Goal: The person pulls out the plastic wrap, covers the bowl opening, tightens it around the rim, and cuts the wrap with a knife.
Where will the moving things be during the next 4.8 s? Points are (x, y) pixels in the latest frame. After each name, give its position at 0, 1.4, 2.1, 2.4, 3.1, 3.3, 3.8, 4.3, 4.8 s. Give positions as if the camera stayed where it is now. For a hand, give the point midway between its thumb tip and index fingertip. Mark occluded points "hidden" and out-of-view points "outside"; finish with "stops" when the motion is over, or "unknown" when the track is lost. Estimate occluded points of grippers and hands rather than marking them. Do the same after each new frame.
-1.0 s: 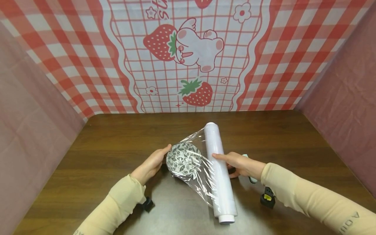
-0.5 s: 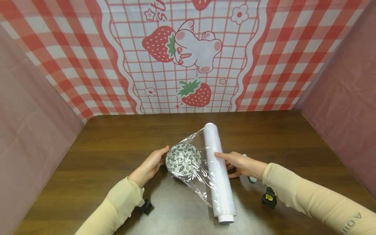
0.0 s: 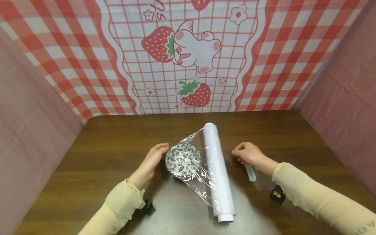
mint green folding knife: (249, 169) (240, 158) (211, 147) (204, 149) (198, 148) (202, 147) (201, 145) (200, 159) (202, 154)
left hand: (173, 146) (188, 139) (207, 146) (205, 148) (200, 146) (196, 143) (189, 136) (192, 140) (193, 138)
right hand: (236, 152) (240, 148) (215, 135) (209, 137) (206, 141) (208, 142) (208, 143) (208, 156) (211, 152)

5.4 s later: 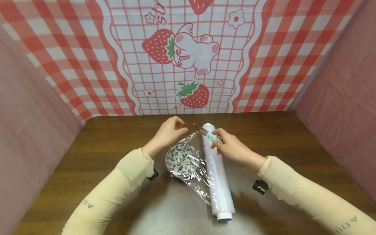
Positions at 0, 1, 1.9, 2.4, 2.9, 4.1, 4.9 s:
left hand: (189, 127) (198, 133) (200, 131) (203, 130) (200, 130) (206, 129) (208, 126)
right hand: (215, 139) (215, 131) (215, 135) (214, 135) (213, 135) (211, 138) (210, 136)

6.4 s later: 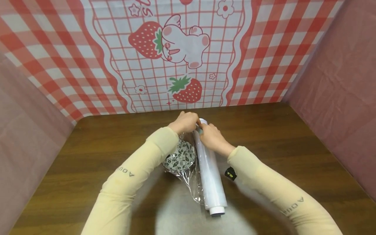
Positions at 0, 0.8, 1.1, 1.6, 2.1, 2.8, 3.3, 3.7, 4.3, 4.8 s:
mint green folding knife: (200, 131) (202, 139) (204, 139) (203, 144) (205, 150) (206, 158) (208, 161) (210, 169) (210, 175) (211, 182)
right hand: (203, 130) (206, 138) (208, 138) (208, 144) (209, 148) (211, 156) (213, 160) (214, 166) (215, 172) (215, 179)

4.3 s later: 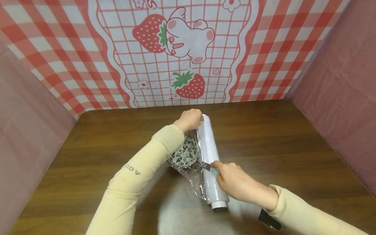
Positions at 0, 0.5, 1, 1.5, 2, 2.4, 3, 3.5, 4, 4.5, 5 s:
mint green folding knife: (213, 171) (214, 178) (214, 183) (215, 188) (216, 193) (218, 197) (221, 208) (225, 214) (230, 220) (233, 232) (247, 183)
right hand: (218, 168) (218, 175) (218, 180) (218, 186) (219, 191) (220, 196) (225, 205) (228, 213) (233, 220) (233, 229) (249, 181)

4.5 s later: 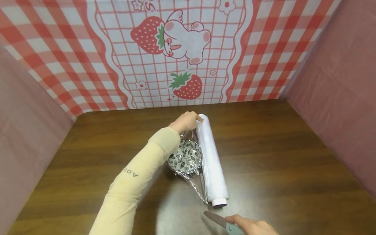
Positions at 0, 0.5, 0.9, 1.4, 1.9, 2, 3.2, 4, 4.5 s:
mint green folding knife: (231, 228) (243, 179) (249, 152) (242, 151) (239, 154) stops
leaf-patterned bowl: (184, 157) (184, 157) (184, 157) (184, 157) (184, 157) (184, 157) (176, 159) (172, 154) (170, 155)
left hand: (201, 121) (202, 119) (200, 119) (198, 121) (199, 135) (198, 136) (178, 141) (167, 136) (171, 137)
right hand: (231, 225) (246, 178) (256, 153) (249, 153) (244, 159) (244, 159) (209, 152) (192, 141) (189, 144)

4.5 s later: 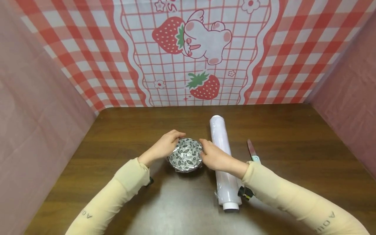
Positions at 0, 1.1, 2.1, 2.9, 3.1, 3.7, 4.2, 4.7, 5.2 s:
left hand: (186, 136) (178, 141) (175, 142) (175, 143) (174, 143) (173, 143) (175, 145) (170, 140) (180, 134)
right hand: (204, 145) (205, 152) (204, 156) (202, 154) (199, 154) (196, 158) (196, 158) (205, 156) (224, 149)

